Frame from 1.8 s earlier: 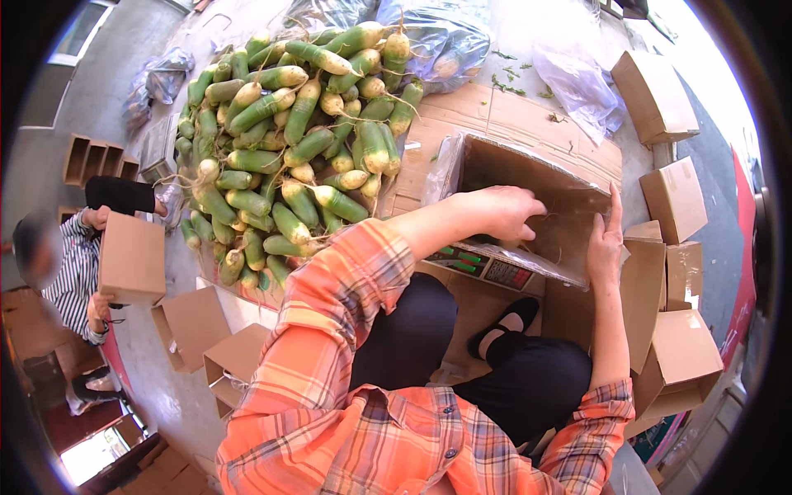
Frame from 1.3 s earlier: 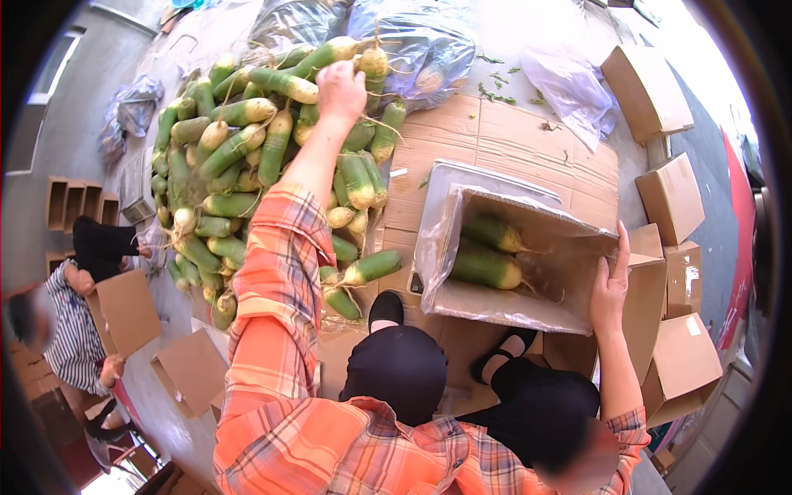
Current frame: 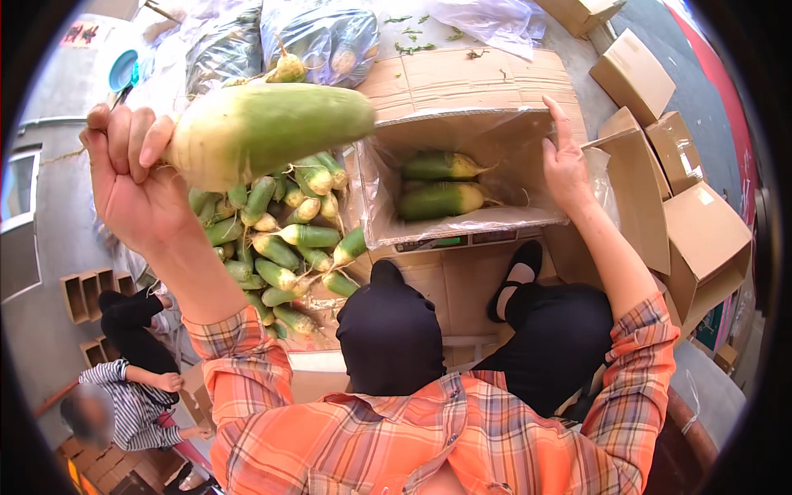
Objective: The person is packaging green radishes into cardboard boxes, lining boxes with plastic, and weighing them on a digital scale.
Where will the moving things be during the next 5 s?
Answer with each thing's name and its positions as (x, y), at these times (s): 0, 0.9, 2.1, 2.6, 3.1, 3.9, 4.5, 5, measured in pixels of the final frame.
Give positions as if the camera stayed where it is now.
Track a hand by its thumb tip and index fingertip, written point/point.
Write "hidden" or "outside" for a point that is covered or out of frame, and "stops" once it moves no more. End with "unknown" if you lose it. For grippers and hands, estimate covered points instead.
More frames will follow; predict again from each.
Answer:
large green radish: (266, 130) (466, 173) (457, 160) stops
left hand: (89, 128)/(99, 118) (525, 158)/(521, 156) (294, 198)/(295, 182) unknown
right hand: (549, 141)/(550, 98) (550, 146)/(554, 103) (542, 124)/(556, 89) (586, 164)/(584, 146) (583, 165)/(582, 150) (574, 166)/(571, 158) (573, 166)/(569, 162) (570, 170)/(566, 161)

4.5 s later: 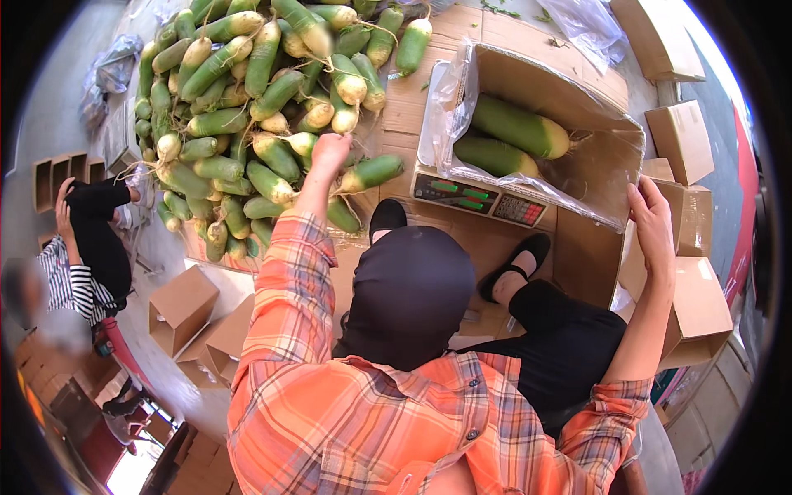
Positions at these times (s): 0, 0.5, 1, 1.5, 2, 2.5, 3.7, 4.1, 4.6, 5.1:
green radish with long root: hidden (316, 155) (354, 73) (496, 118) (507, 117) (497, 122) (513, 139) stops
left hand: (351, 137)/(347, 147) (280, 159)/(284, 172) (177, 87)/(237, 83) (519, 84)/(480, 113) (527, 93)/(493, 110) (520, 104)/(485, 110) (568, 130)/(558, 120) (372, 123)/(380, 119) (306, 199)/(312, 196) (335, 228)/(342, 237)
right hand: (632, 186)/(625, 180) (628, 188)/(624, 177) (620, 187)/(620, 177) (616, 199)/(620, 181) (618, 199)/(622, 177) (619, 200)/(624, 177) (617, 190)/(619, 174) (648, 190)/(649, 171) (640, 183)/(640, 167) (639, 183)/(636, 169)

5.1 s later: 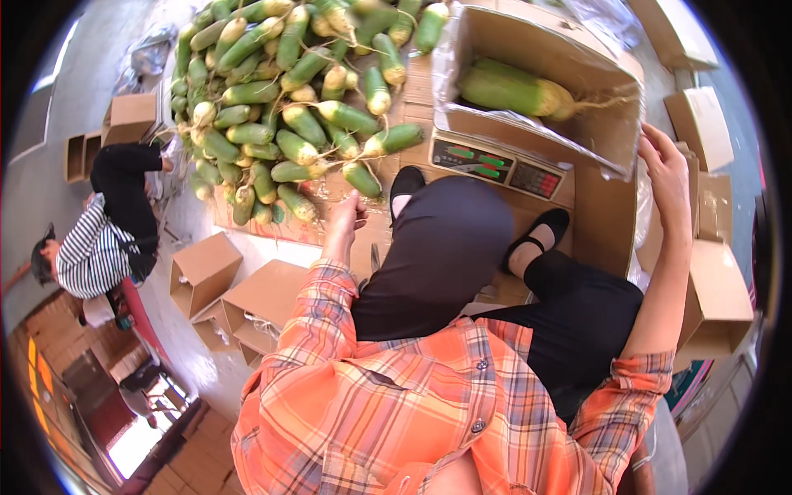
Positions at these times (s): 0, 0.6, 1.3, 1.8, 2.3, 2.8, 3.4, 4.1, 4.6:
small green radish: (394, 140) (394, 140) (396, 140) (389, 148) (359, 142) (685, 360) (595, 475) (554, 406) hidden
left hand: (356, 193)/(362, 203) (351, 165)/(346, 161) (364, 166)/(360, 164) (368, 178)/(361, 179) (285, 182)/(291, 185) (594, 273)/(596, 230) (605, 436)/(610, 434) (302, 141)/(313, 121) (289, 178)/(304, 178)
right hand: (643, 137)/(640, 127) (641, 136)/(643, 126) (637, 135)/(634, 129) (635, 134)/(634, 124) (598, 114)/(596, 97) (604, 412)/(609, 400) (594, 458)/(597, 459) (561, 410)/(565, 407) (580, 400)/(569, 404)

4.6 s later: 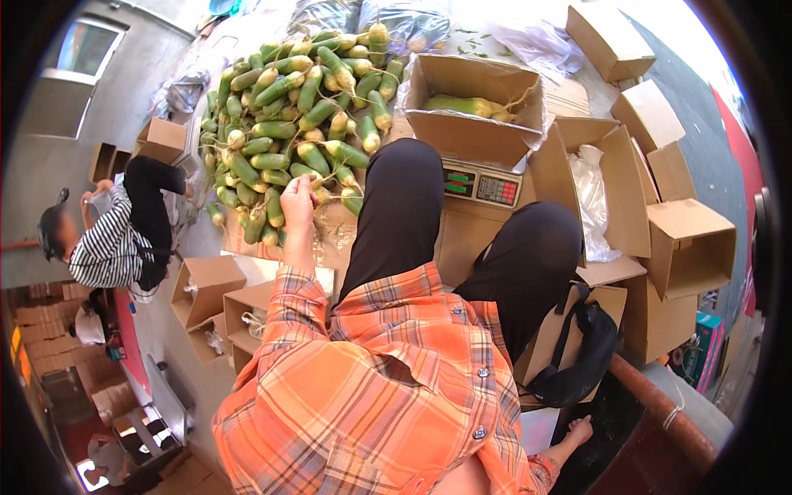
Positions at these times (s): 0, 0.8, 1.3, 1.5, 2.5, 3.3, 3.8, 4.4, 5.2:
green radish: hidden hidden hidden hidden (337, 76) (511, 138) (506, 132) stops
left hand: (302, 177)/(313, 180) (354, 197)/(356, 195) (326, 148)/(330, 154) (324, 150)/(328, 157) (297, 86)/(295, 101) (505, 136)/(504, 136) (395, 30)/(400, 37) (388, 62)/(384, 75) (404, 77)/(408, 88)
right hand: (589, 412)/(578, 419) (587, 118)/(586, 107) (558, 112)/(571, 109) (556, 112)/(563, 112) (545, 115)/(546, 116) (543, 113)/(545, 112) (563, 107)/(562, 111) (556, 114)/(554, 121) (565, 112)/(561, 120)

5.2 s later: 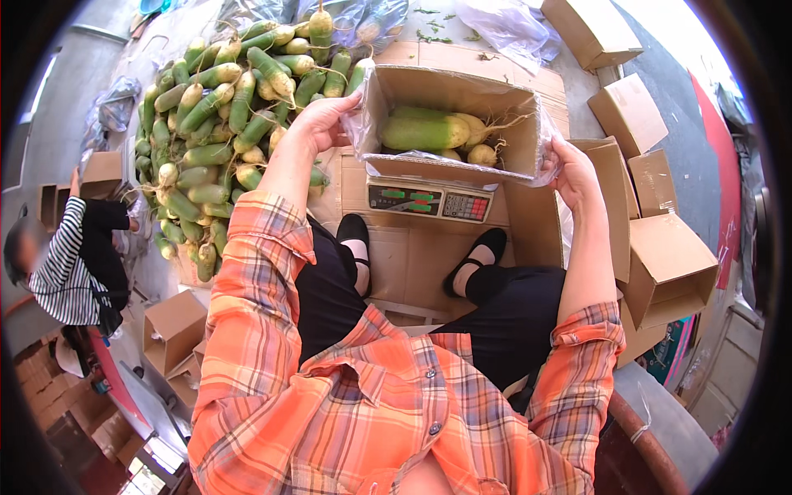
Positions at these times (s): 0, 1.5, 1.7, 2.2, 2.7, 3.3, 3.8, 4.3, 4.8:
clear plastic liner bag: (452, 131) (435, 128) (441, 132) (452, 138) (453, 135) (453, 137) (451, 130) (465, 139) (448, 123)
left hand: (355, 89)/(360, 102) (427, 108)/(418, 113) (408, 96)/(405, 96) (403, 112)/(404, 113) (427, 96)/(430, 102) (473, 106)/(468, 116) (431, 107)/(411, 110) (480, 146)/(473, 135) (466, 185)/(461, 165)
right hand: (555, 136)/(549, 145) (453, 89)/(436, 92) (466, 124)/(459, 125) (511, 155)/(504, 157) (528, 123)/(515, 115) (485, 99)/(471, 99) (508, 159)/(499, 160) (510, 149)/(513, 149) (540, 120)/(544, 107)

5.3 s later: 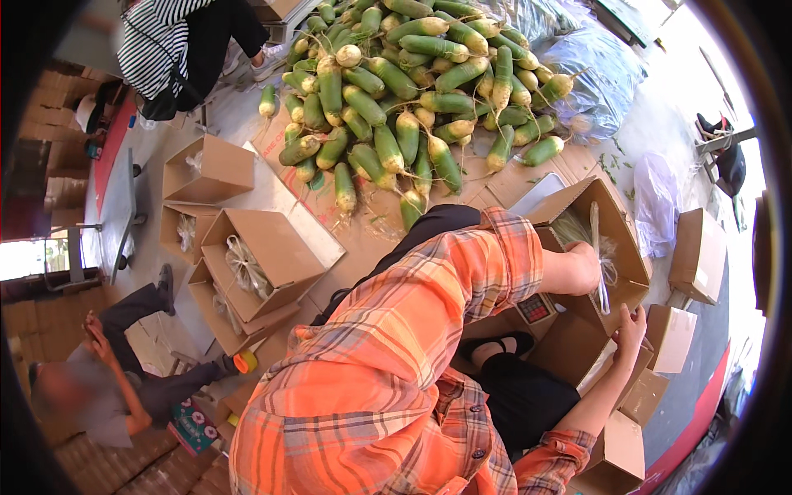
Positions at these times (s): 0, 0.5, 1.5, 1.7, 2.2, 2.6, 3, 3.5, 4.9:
open cardboard box: (588, 254) (593, 247) (331, 185) (307, 207) (308, 213) (292, 235) (283, 227) stops
clear plastic liner bag: (589, 247) (589, 247) (340, 188) (308, 218) (312, 216) (290, 237) (281, 218) hidden hidden
empty cardboard box: (611, 455) (611, 455) (611, 455) (611, 455) (611, 455) (611, 455) (611, 455) (611, 455) (599, 467)
left hand: (570, 287)/(577, 277) (570, 270)/(569, 267) (292, 217)/(288, 208) (266, 226)/(265, 224) (272, 225)/(272, 225) (251, 252)/(252, 254) (354, 202)/(357, 198) (316, 215)/(317, 207) (374, 237)/(377, 228)
right hand: (625, 304)/(631, 300) (614, 310)/(615, 308) (582, 239)/(577, 234) (580, 256)/(576, 250) (579, 273)/(578, 266) (583, 275)/(581, 266) (583, 282)/(583, 273) (581, 292)/(579, 283) (611, 447)/(605, 449)

